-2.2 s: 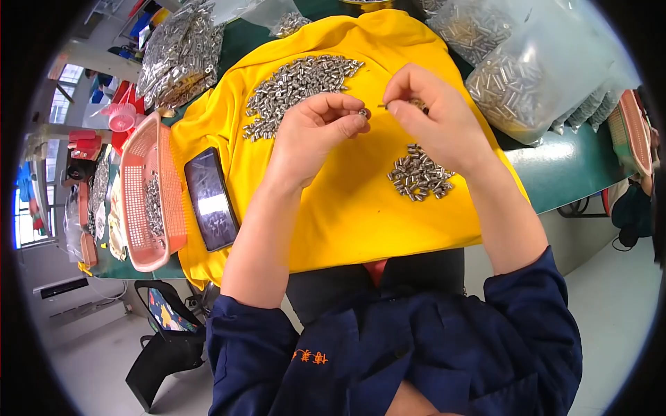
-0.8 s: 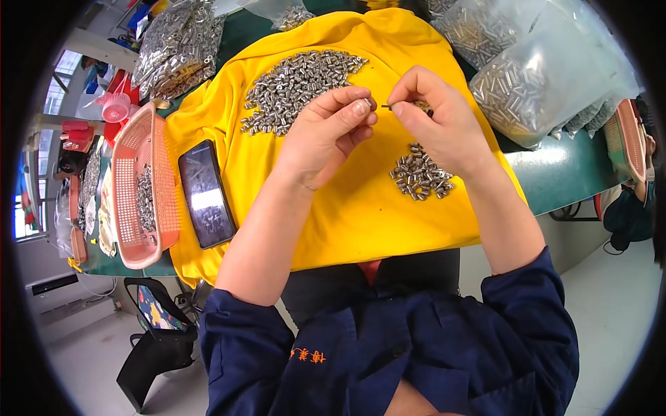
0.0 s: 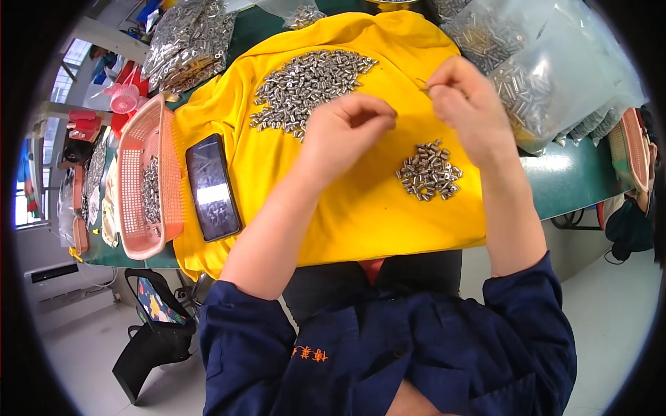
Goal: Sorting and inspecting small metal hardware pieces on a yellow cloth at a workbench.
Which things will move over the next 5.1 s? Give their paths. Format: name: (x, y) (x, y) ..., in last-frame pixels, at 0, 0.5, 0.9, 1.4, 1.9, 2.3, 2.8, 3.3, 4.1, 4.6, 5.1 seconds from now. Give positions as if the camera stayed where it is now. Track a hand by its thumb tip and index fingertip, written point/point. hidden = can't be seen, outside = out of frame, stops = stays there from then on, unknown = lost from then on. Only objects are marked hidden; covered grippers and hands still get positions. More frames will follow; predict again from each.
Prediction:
small brass-handled pin gauge: (439, 89) (447, 92) (443, 94) (427, 110) (438, 104) (430, 105) (426, 109) (449, 86) (436, 99) (425, 112) (425, 112)
small silver metal sleeve: hidden hidden hidden hidden hidden hidden hidden hidden (370, 97) (390, 113) (392, 112)
left hand: (391, 127)/(396, 118) (352, 95)/(354, 88) (364, 98)/(366, 90) (387, 115)/(388, 104) (359, 109)/(358, 98) (373, 106)/(379, 97) (380, 111)/(384, 101) (383, 135)/(391, 126) (361, 102)/(364, 98) (386, 117)/(387, 109) (384, 116)/(386, 107)
right hand: (432, 92)/(429, 88) (430, 87)/(429, 83) (425, 93)/(424, 89) (411, 113)/(410, 108) (424, 100)/(425, 96) (413, 104)/(412, 100) (409, 111)/(408, 106) (430, 89)/(426, 86) (418, 99)/(417, 95) (409, 115)/(408, 108) (409, 114)/(409, 107)

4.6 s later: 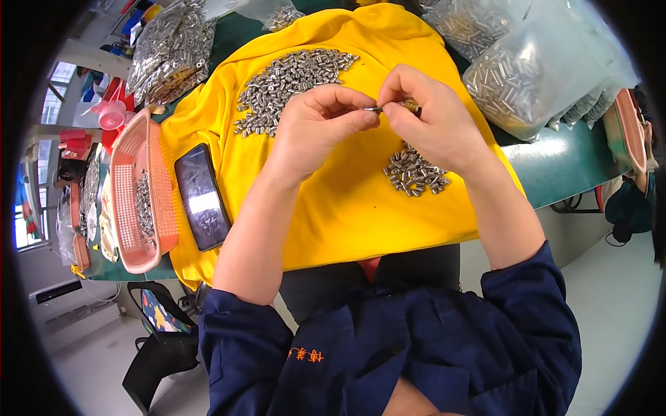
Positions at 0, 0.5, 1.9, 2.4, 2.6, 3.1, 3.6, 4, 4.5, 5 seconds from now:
small brass-handled pin gauge: (408, 105) (409, 105) (405, 112) (402, 112) (425, 93) (401, 116) (407, 107) (408, 97) (398, 102) (393, 102)
left hand: (368, 114)/(369, 105) (366, 113)/(368, 103) (364, 112)/(367, 105) (361, 115)/(362, 103) (324, 102)/(327, 93) outside outside (288, 82)/(286, 68) (289, 82)/(289, 76) (297, 97)/(301, 90)
right hand: (392, 110)/(390, 103) (391, 109)/(391, 102) (390, 111)/(392, 104) (387, 111)/(389, 104) (404, 94)/(409, 86) (387, 119)/(391, 108) (391, 110)/(391, 101) (394, 99)/(394, 91) (383, 104)/(382, 97) (376, 103)/(376, 95)

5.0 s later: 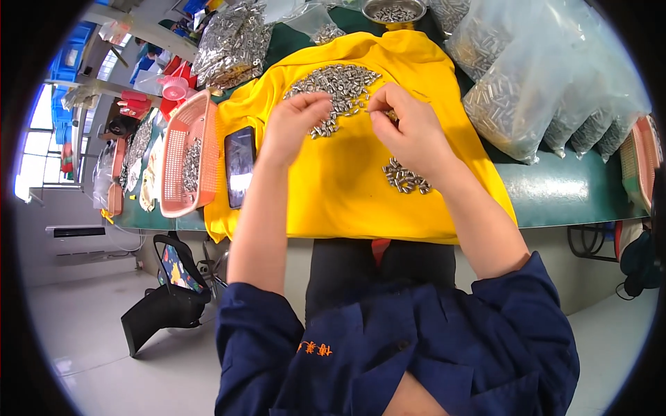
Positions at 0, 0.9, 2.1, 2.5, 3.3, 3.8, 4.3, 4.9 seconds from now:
small brass-handled pin gauge: (390, 114) (402, 106) (402, 108) (396, 111) (395, 114) (417, 94) (411, 96) (401, 109)
left hand: (326, 103)/(331, 98) (361, 111)/(367, 102) (361, 115)/(364, 106) (359, 112)/(366, 104) (366, 117)/(370, 110) (377, 123)/(383, 110) (367, 97)/(369, 93) (367, 114)/(373, 106)
right hand: (377, 114)/(378, 108) (389, 106)/(388, 103) (389, 110)/(392, 105) (383, 113)/(385, 108) (381, 116)/(384, 111) (404, 93)/(405, 88) (398, 95)/(399, 90) (388, 111)/(388, 107)

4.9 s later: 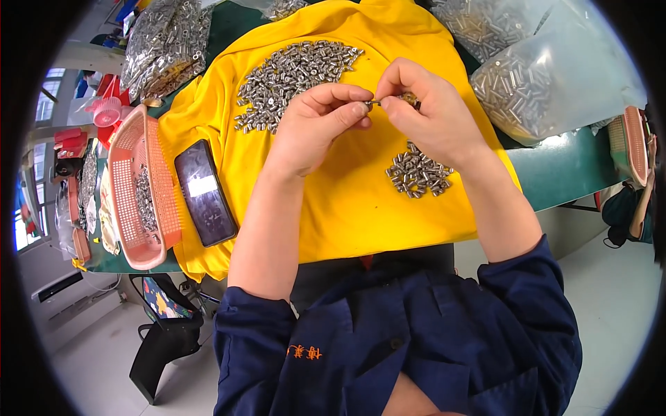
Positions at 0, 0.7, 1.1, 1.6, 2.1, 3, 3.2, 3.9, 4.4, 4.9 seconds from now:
small brass-handled pin gauge: (407, 98) (395, 105) (405, 94) (404, 97) (402, 103) (427, 74) (422, 74) (402, 98) (396, 105) (408, 90)
left hand: (356, 105)/(363, 93) (361, 110)/(364, 100) (356, 105)/(360, 91) (354, 102)/(359, 91) (363, 109)/(366, 101) (344, 100)/(338, 93) (338, 100)/(333, 94) (353, 102)/(358, 91) (358, 107)/(362, 97) (354, 106)/(358, 97)
right hand: (390, 101)/(388, 95) (382, 106)/(384, 101) (388, 96)/(388, 89) (385, 100)/(384, 95) (385, 106)/(387, 100) (408, 71)/(407, 66) (404, 71)/(403, 66) (386, 100)/(386, 96) (383, 106)/(385, 102) (386, 88)/(386, 88)

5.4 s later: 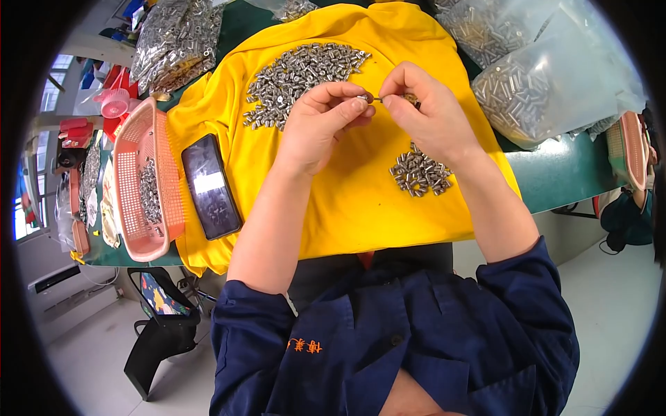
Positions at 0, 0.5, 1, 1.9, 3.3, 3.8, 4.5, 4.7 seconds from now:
small brass-handled pin gauge: (409, 99) (401, 104) (420, 95) (393, 104) (407, 86) (405, 87) (412, 97) (408, 100)
left hand: (356, 101)/(358, 91) (364, 104)/(365, 96) (353, 101)/(353, 92) (364, 107)/(363, 96) (320, 82)/(321, 67) (314, 83)/(314, 76) (364, 101)/(370, 93) (367, 105)/(373, 96)
right hand: (389, 99)/(390, 96) (386, 104)/(387, 99) (395, 97)/(395, 90) (382, 103)/(384, 96) (394, 86)/(396, 80) (392, 88)/(392, 82) (395, 99)/(395, 94) (393, 103)/(394, 98)

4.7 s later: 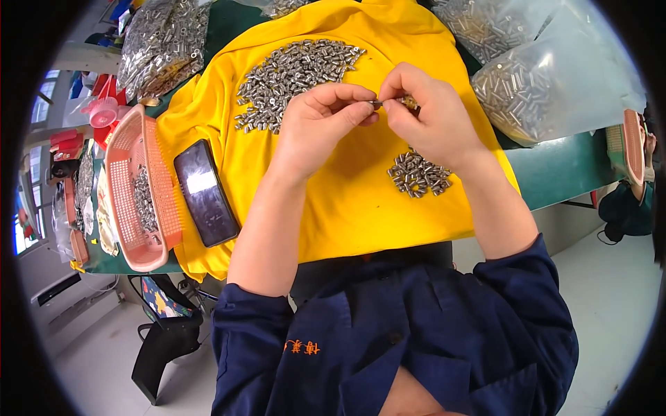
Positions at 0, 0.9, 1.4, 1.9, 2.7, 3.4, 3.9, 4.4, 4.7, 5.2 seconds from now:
small brass-handled pin gauge: (407, 101) (406, 99) (406, 103) (404, 96) (417, 88) (407, 102) (404, 96) (409, 95) (408, 98) (398, 93)
small silver metal sleeve: hidden hidden hidden hidden (364, 94) (372, 105) hidden hidden hidden hidden
small silver metal sleeve: hidden hidden hidden hidden hidden hidden hidden (358, 92) (370, 99) (372, 97)
left hand: (363, 106)/(370, 95) (350, 98)/(355, 87) (358, 102)/(364, 92) (356, 98)/(362, 89) (359, 100)/(361, 93) (364, 110)/(366, 99) (354, 103)/(356, 94) (349, 95)/(354, 83) (357, 101)/(362, 89) (360, 98)/(362, 89)
right hand: (391, 104)/(392, 99) (389, 102)/(392, 94) (389, 105)/(391, 97) (388, 93)/(388, 93) (400, 87)/(399, 83) (391, 106)/(390, 100) (389, 98)/(389, 95) (389, 96)/(390, 95) (387, 100)/(388, 97) (384, 95)/(386, 92)

